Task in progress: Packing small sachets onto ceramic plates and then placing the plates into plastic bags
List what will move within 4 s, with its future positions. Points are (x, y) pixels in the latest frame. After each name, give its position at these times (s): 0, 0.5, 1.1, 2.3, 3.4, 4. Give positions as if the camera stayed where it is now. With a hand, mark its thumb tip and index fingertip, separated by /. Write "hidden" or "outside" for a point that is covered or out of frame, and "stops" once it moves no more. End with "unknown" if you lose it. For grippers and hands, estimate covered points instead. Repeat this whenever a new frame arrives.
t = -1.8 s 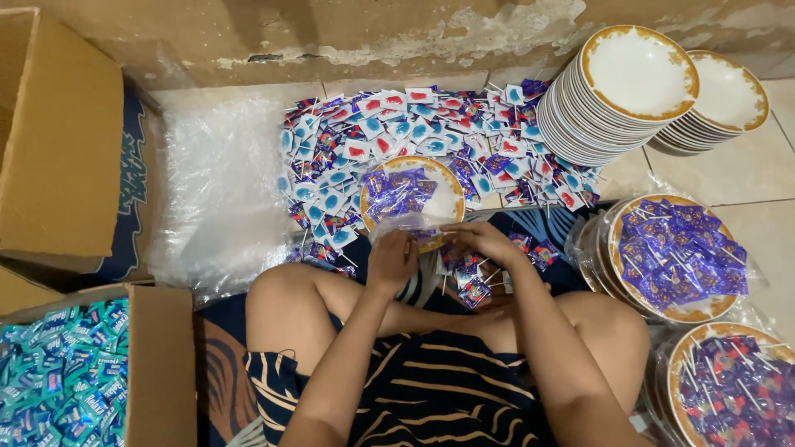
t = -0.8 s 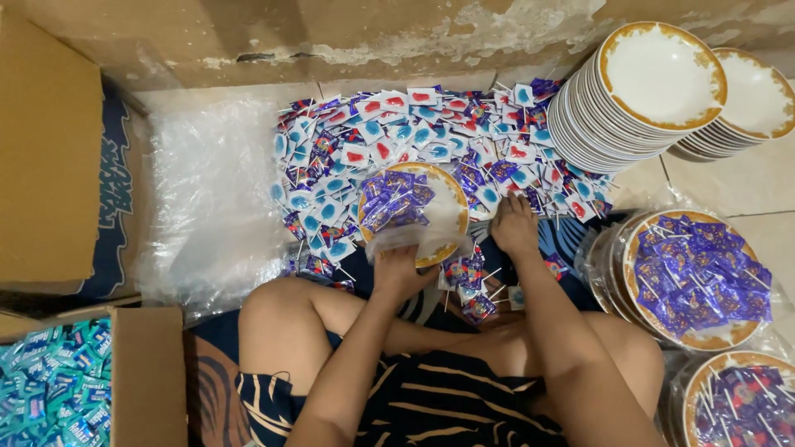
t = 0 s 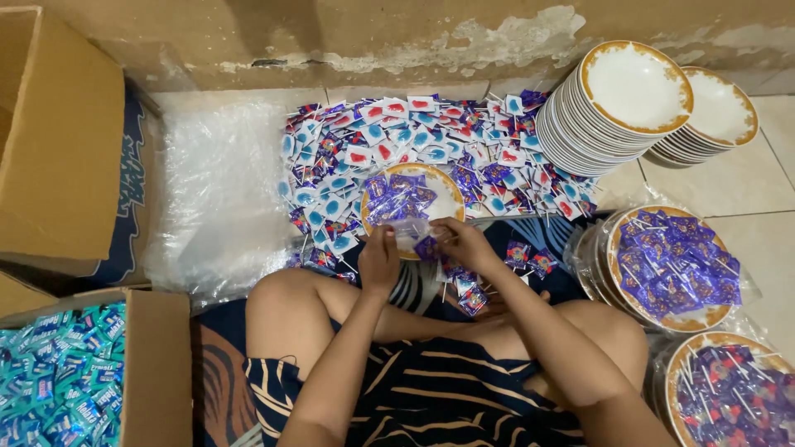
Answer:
purple lollipop sachet: hidden hidden hidden (503, 174) (433, 239) hidden
left hand: (390, 234)/(395, 234) (430, 299)/(428, 282) (433, 269)/(424, 244) (420, 267)/(422, 257) (433, 274)/(440, 245) (428, 260)/(415, 235)
right hand: (438, 248)/(430, 224) (470, 239)/(466, 227) (491, 230)/(489, 224) (506, 183)/(511, 173) (451, 250)/(444, 242) (564, 218)/(574, 201)

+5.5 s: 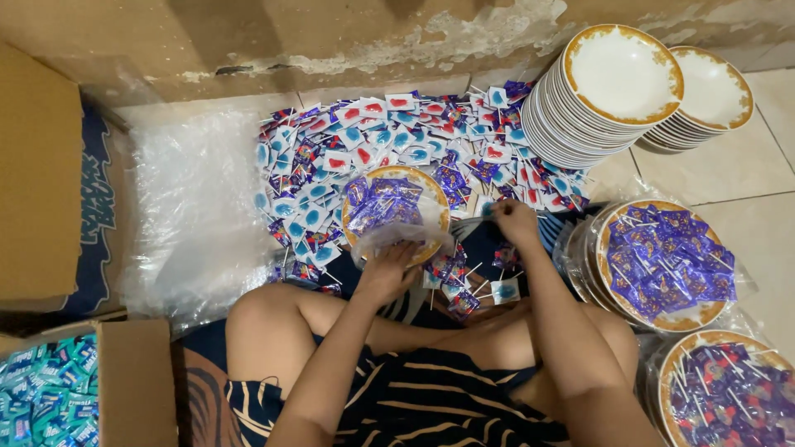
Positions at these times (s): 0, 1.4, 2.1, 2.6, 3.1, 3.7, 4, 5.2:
purple lollipop sachet: hidden hidden hidden (499, 199) (403, 243) hidden hidden hidden
left hand: (419, 268)/(418, 244) (404, 266)/(409, 245) (424, 254)/(400, 244) (398, 256)/(399, 228) (393, 257)/(399, 241) (411, 267)/(410, 246) stops
right hand: (492, 212)/(491, 208) (444, 244)/(448, 244) (508, 216)/(518, 201) (508, 194)/(505, 185) (452, 243)/(435, 229) (450, 244)/(438, 229) (452, 244)/(439, 229) (524, 210)/(530, 198)

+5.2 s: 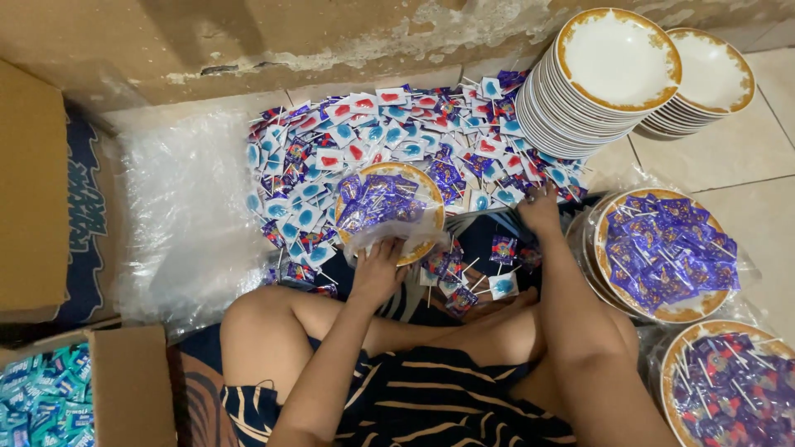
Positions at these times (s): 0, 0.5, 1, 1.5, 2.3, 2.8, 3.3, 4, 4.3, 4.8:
purple lollipop sachet: hidden hidden (530, 174) (414, 250) (405, 251) hidden hidden hidden hidden hidden
purple lollipop sachet: hidden hidden hidden hidden hidden hidden hidden (473, 200) (429, 252) (408, 246)
left hand: (407, 269)/(402, 241) (405, 272)/(401, 239) (401, 268)/(396, 242) (381, 257)/(390, 240) (406, 267)/(406, 249) (397, 258)/(396, 239) (409, 261)/(406, 242) (401, 256)/(387, 244) (392, 258)/(396, 245) (401, 260)/(399, 239)
right hand: (522, 203)/(528, 190) (517, 207)/(517, 202) (517, 204)/(524, 191) (451, 245)/(443, 238) (420, 238)/(419, 231) (440, 218)/(439, 218) (448, 218)/(454, 195) (472, 203)/(471, 197) (463, 236)/(453, 235) (440, 238)/(433, 230)

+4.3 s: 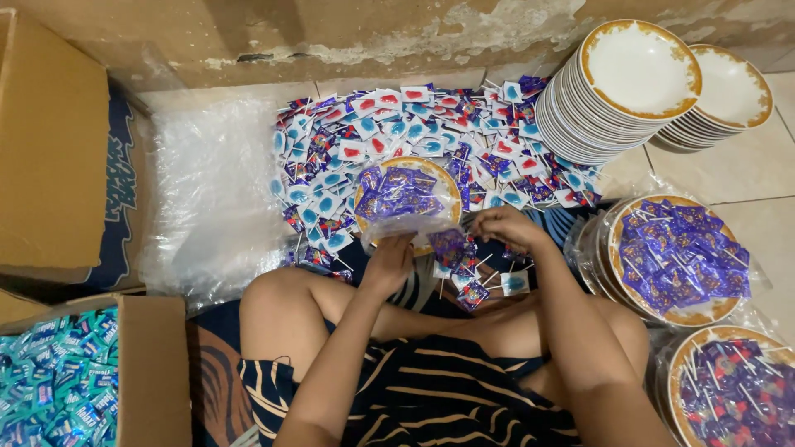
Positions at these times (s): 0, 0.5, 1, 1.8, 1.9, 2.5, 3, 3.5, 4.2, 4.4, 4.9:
purple lollipop sachet: (447, 243) (427, 237) hidden hidden hidden hidden hidden hidden hidden hidden hidden
purple lollipop sachet: hidden hidden (470, 198) (472, 204) (470, 235) (425, 236) hidden hidden hidden hidden hidden
purple lollipop sachet: hidden hidden hidden hidden hidden hidden hidden (485, 181) (429, 241) (429, 237) hidden
left hand: (411, 247)/(416, 235) (419, 251)/(419, 230) (426, 245)/(407, 231) (420, 242)/(422, 227) (412, 239)/(415, 228) (431, 263)/(434, 244) (433, 246)/(432, 229) (434, 248)/(431, 232) (412, 250)/(413, 240) (429, 264)/(435, 246) (426, 255)/(420, 230)
right hand: (482, 230)/(472, 228) (459, 231)/(452, 223) (475, 212)/(470, 197) (489, 192)/(482, 194) (476, 214)/(475, 219) (445, 245)/(433, 239) (469, 210)/(466, 178) (490, 194)/(489, 190) (442, 240)/(439, 245) (444, 237)/(435, 233) (466, 221)/(462, 213)

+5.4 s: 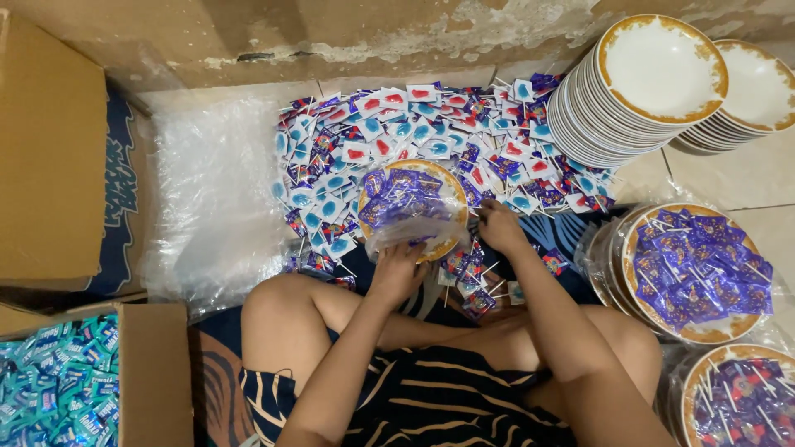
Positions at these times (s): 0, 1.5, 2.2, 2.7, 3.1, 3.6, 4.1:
purple lollipop sachet: (475, 199) (422, 245) hidden hidden hidden hidden hidden
purple lollipop sachet: hidden hidden hidden hidden hidden (492, 180) (424, 241)
left hand: (430, 265)/(427, 243) (397, 237)/(412, 241) (427, 262)/(417, 240) (430, 261)/(422, 238) (428, 262)/(416, 242) (425, 258)/(416, 246) (402, 253)/(407, 238)
right hand: (479, 223)/(475, 214) (447, 240)/(440, 238) (487, 204)/(476, 198) (475, 208)/(468, 201) (483, 204)/(478, 189) (487, 187)/(488, 175) (437, 252)/(439, 238)

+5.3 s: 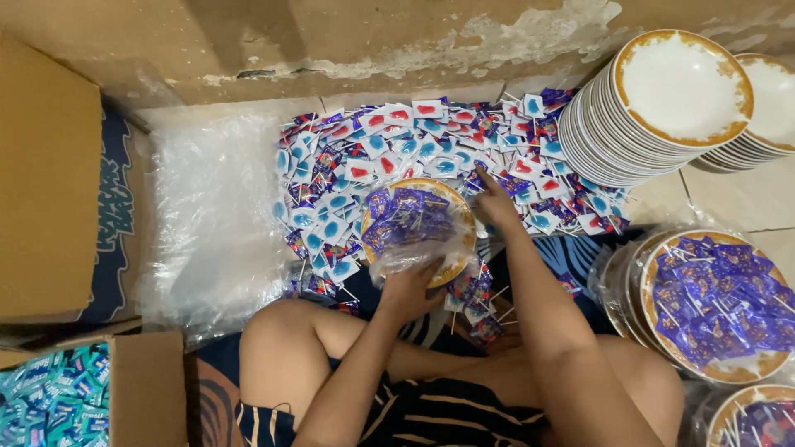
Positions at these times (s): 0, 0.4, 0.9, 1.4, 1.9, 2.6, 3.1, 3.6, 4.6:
purple lollipop sachet: (478, 179) (500, 185) (435, 265) (438, 263) hidden hidden hidden hidden hidden
left hand: (444, 296)/(445, 258) (447, 292)/(446, 258) (416, 274)/(420, 261) (437, 283)/(444, 261) (442, 276)/(427, 262) (443, 282)/(428, 264) (424, 284)/(429, 261) (404, 292)/(413, 269) (420, 303)/(427, 268)
right hand: (469, 205)/(470, 169) (508, 187)/(506, 171) (460, 263)/(453, 261) (448, 268)/(444, 249) (494, 227)/(486, 224) (505, 208)/(510, 189) (473, 253)/(478, 222) (433, 286)/(426, 277) (497, 226)/(491, 212)

